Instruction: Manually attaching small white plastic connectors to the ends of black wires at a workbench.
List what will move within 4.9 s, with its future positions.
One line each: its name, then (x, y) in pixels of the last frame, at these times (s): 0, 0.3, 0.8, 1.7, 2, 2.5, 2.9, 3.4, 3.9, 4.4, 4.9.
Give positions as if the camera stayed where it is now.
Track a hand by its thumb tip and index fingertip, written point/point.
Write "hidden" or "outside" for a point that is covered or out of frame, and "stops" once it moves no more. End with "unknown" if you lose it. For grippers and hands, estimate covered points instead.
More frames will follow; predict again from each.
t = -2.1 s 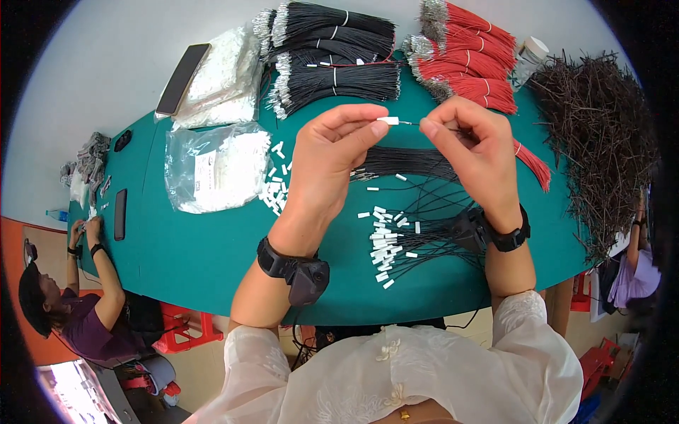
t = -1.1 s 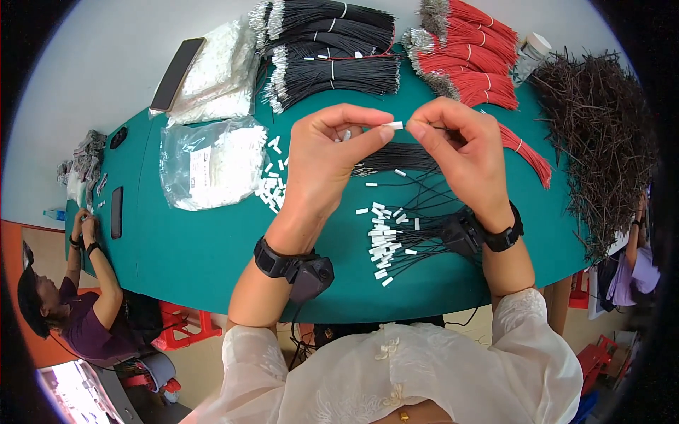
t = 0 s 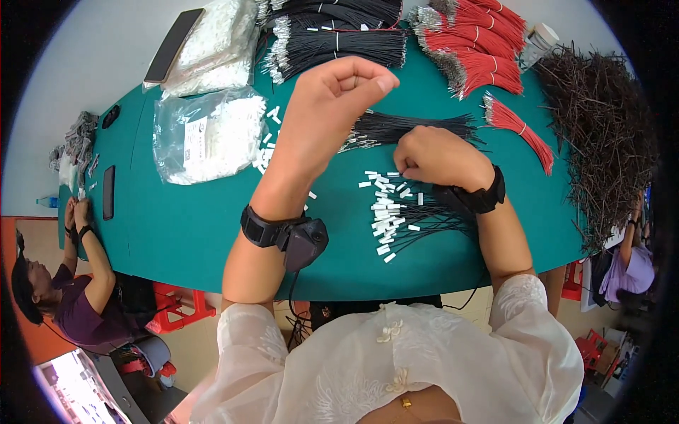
small bunch of black wires: hidden hidden hidden (395, 95) (410, 76) (406, 111) (470, 83) (462, 81) (465, 87) (473, 92) (469, 93)
white plastic connector: hidden hidden hidden hidden hidden hidden (352, 111) (369, 96) (393, 77) stops
left hand: (388, 79)/(391, 83) (375, 66)/(386, 71) (364, 59)/(378, 62) (305, 50)/(315, 51) (292, 49)/(314, 51) (363, 54)/(388, 85) (347, 72)/(366, 70) (380, 76)/(402, 77) (391, 80)/(403, 75) (387, 76)/(401, 73) (400, 91)/(403, 90)
right hand: (416, 168)/(415, 163) (426, 164)/(423, 161) (429, 188)/(428, 179) (404, 101)/(406, 93) (423, 87)/(423, 78) (397, 115)/(398, 111) (441, 84)/(442, 84) (435, 78)/(427, 76) (433, 90)/(433, 88) (437, 92)/(438, 87) (433, 100)/(432, 92)

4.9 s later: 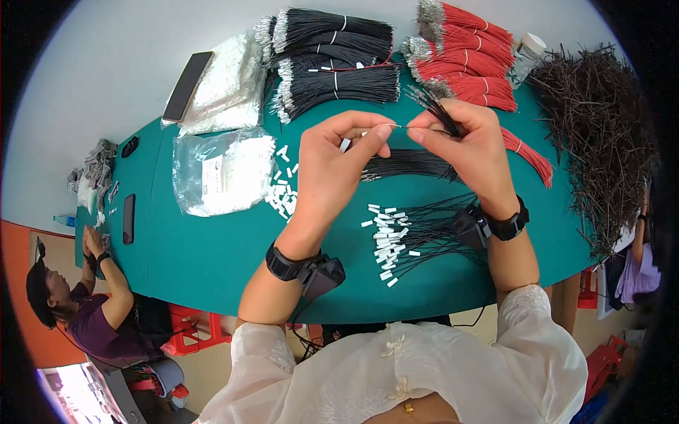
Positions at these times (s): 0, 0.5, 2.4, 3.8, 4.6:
white plastic connector: (376, 120) (375, 121) (379, 117) (386, 123) (390, 127)
left hand: (386, 131)/(390, 129) (374, 122)/(389, 117) (369, 118)/(375, 111) (379, 126)/(380, 118) (382, 131)/(381, 120)
right hand: (417, 135)/(416, 128) (425, 123)/(426, 114) (421, 126)/(424, 123) (427, 127)/(430, 124) (419, 133)/(420, 129)

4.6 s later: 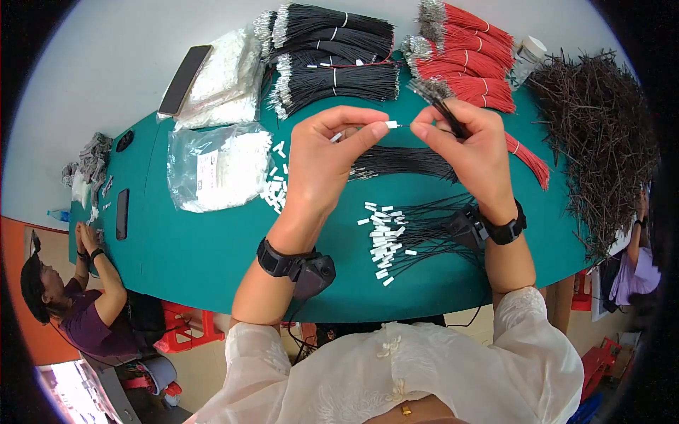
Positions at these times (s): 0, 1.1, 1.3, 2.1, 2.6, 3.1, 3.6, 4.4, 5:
small bunch of black wires: (455, 125) (448, 127) (453, 122) (455, 124) (459, 126) (460, 127) (457, 127) (455, 131) (442, 136)
white plastic connector: (390, 124) (396, 131) (407, 183) (370, 199) stops
white plastic connector: hidden hidden hidden (348, 141) (368, 131) (378, 117) (376, 116) (384, 119) (384, 121)
left hand: (382, 128)/(381, 117) (387, 133)/(388, 125) (405, 178)/(405, 164) (355, 115)/(360, 119) (368, 117)/(396, 123) (377, 119)/(386, 109) (372, 118)/(380, 109) (379, 121)/(388, 114) (380, 122)/(388, 115)
right hand: (419, 131)/(421, 126) (422, 129)/(420, 133) (443, 123)/(439, 137) (420, 127)/(424, 128) (421, 128)/(425, 128) (421, 128)/(428, 131) (417, 129)/(427, 135) (416, 131)/(422, 131) (403, 134)/(407, 133)

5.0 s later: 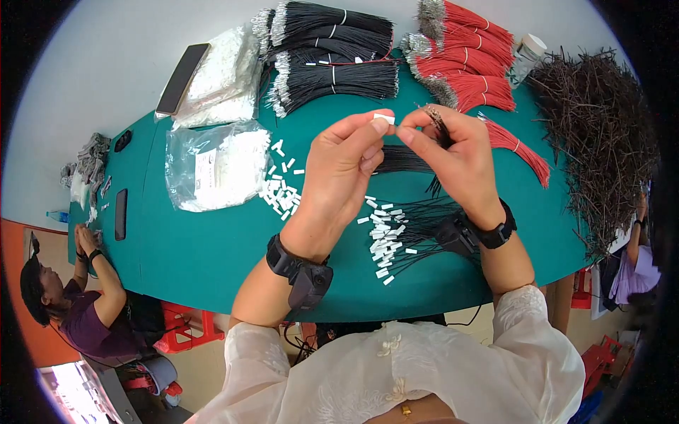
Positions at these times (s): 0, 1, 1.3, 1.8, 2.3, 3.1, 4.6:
small bunch of black wires: (442, 134) (448, 126) (435, 117) (458, 122) (466, 123) (474, 120) (464, 129)
white plastic connector: hidden hidden (347, 141) hidden hidden (387, 113) (395, 126)
left hand: (380, 120)/(388, 113) (416, 183)/(415, 173) (339, 112)/(349, 109) (360, 126)/(377, 119) (360, 106)/(381, 112) (374, 116)/(382, 102) (386, 129)/(387, 119)
right hand: (403, 132)/(407, 131) (436, 125)/(433, 131) (423, 117)/(429, 129) (419, 122)/(418, 120) (422, 123)/(421, 117) (429, 118)/(429, 113) (417, 124)/(417, 119)

